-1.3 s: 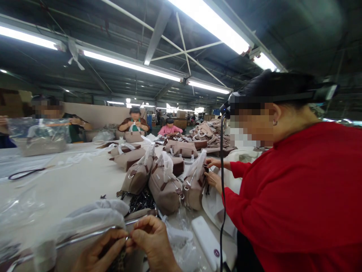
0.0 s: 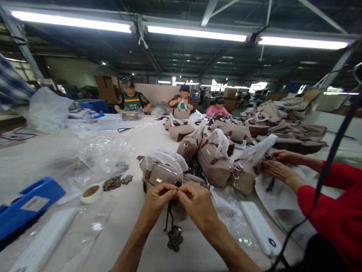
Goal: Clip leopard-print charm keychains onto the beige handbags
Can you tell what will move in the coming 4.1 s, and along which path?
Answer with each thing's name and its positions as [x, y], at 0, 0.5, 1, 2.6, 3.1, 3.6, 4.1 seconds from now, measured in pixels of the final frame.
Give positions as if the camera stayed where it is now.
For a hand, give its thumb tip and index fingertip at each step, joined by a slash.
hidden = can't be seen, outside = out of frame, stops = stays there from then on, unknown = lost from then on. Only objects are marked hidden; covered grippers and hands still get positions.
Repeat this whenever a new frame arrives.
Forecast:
leopard-print charm keychain with cord: [174, 231] [175, 231] [177, 229] [170, 206] [172, 207] [173, 208] [173, 196]

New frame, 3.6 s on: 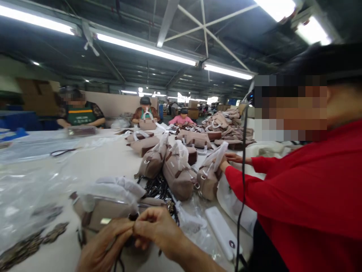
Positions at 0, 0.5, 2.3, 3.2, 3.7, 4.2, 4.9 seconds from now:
beige handbag with wrapped handles: [110, 217] [122, 222] [103, 153] stops
leopard-print charm keychain with cord: [122, 261] [127, 237] [92, 157] stops
beige handbag with wrapped handles: hidden hidden [145, 146] [114, 154] [84, 231] [94, 239] [96, 238]
left hand: [123, 238]/[127, 228] [94, 240]/[80, 222] unknown
right hand: [130, 226]/[132, 230] [161, 237]/[169, 194] [137, 145]/[139, 145] [131, 138]/[137, 135] [127, 227]/[122, 219] [151, 227]/[148, 226] outside

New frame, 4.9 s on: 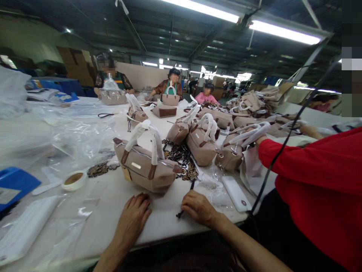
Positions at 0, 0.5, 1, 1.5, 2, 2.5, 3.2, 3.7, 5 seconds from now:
leopard-print charm keychain with cord: [190, 175] [192, 174] [189, 208] [181, 209] [180, 208] [178, 211] [178, 213] [172, 211] [170, 180]
left hand: [149, 209]/[152, 202] [162, 211]/[166, 206] [186, 190]/[193, 191] [184, 195]/[184, 197] [186, 202]/[185, 194] [182, 197]/[180, 196] [179, 196]/[174, 203] [170, 191]/[166, 197] [166, 158]/[163, 163]
right hand: [183, 206]/[183, 208] [199, 177]/[194, 171] [196, 189]/[194, 187] [193, 200]/[186, 195] [191, 198]/[190, 193] [187, 198]/[187, 202] [178, 193]/[180, 202] [174, 192]/[171, 196] [170, 162]/[171, 168]

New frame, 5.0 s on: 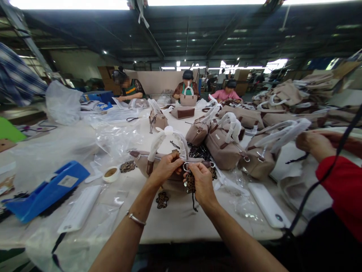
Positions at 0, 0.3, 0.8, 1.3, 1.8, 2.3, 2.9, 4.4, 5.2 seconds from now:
beige handbag with wrapped handles: [167, 169] [166, 169] [165, 171] [163, 173] [162, 173] [162, 173] [157, 168] [166, 170] [166, 170]
leopard-print charm keychain with cord: [189, 181] [190, 181] [190, 179] [186, 181] [202, 178] [187, 182] [168, 194] [175, 180] [175, 180]
left hand: [185, 159]/[182, 163] [183, 162]/[181, 165] [183, 162]/[182, 163] [182, 166]/[179, 170] [183, 171]/[182, 174] [182, 174]/[181, 174] [180, 167]/[179, 163] [228, 199]/[229, 202] [225, 189]/[230, 186]
right hand: [189, 162]/[190, 169] [191, 162]/[191, 168] [191, 162]/[192, 168] [184, 164]/[185, 168] [183, 174]/[188, 172] [181, 171]/[186, 171] [179, 178]/[185, 170] [242, 191]/[238, 183] [250, 191]/[241, 188]

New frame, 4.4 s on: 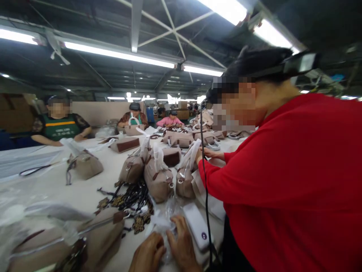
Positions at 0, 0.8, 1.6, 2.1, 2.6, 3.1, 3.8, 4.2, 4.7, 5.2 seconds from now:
leopard-print charm keychain with cord: [74, 257] [74, 257] [74, 257] [74, 257] [74, 257] [74, 257] outside outside outside outside
crumpled clear plastic wrapper: [166, 225] [167, 226] [162, 223] [164, 226] [133, 255] stops
left hand: [161, 249]/[163, 252] [157, 235]/[164, 227] [162, 237]/[165, 238] [161, 236]/[164, 237] outside outside [76, 271]/[78, 271] outside/[78, 268] outside/[76, 269] [71, 266]/outside
right hand: [173, 229]/[168, 220] [181, 223]/[174, 223] [166, 238]/[168, 244] outside outside outside [90, 258]/[85, 265] [92, 259]/[86, 270] [90, 256]/[86, 267] [83, 258]/[80, 270]

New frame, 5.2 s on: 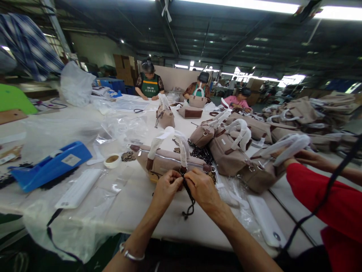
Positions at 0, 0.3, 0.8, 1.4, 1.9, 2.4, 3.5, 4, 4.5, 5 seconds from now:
leopard-print charm keychain with cord: [182, 184] [182, 184] [180, 183] [180, 186] [179, 184] [179, 185] [175, 181] [179, 185] [177, 190] [177, 193]
left hand: [183, 177]/[181, 180] [179, 178]/[178, 182] [182, 181]/[179, 177] [178, 179]/[181, 178] [177, 178]/[181, 178] [177, 176]/[178, 180] [177, 176]/[172, 175] [178, 175]/[174, 171] [178, 177]/[171, 175] [177, 174]/[172, 174]
right hand: [187, 177]/[185, 182] [188, 178]/[185, 171] [188, 180]/[185, 183] [188, 179]/[185, 185] [186, 178]/[184, 184] [185, 179]/[182, 180] [178, 180]/[176, 176] [181, 180]/[177, 180] stops

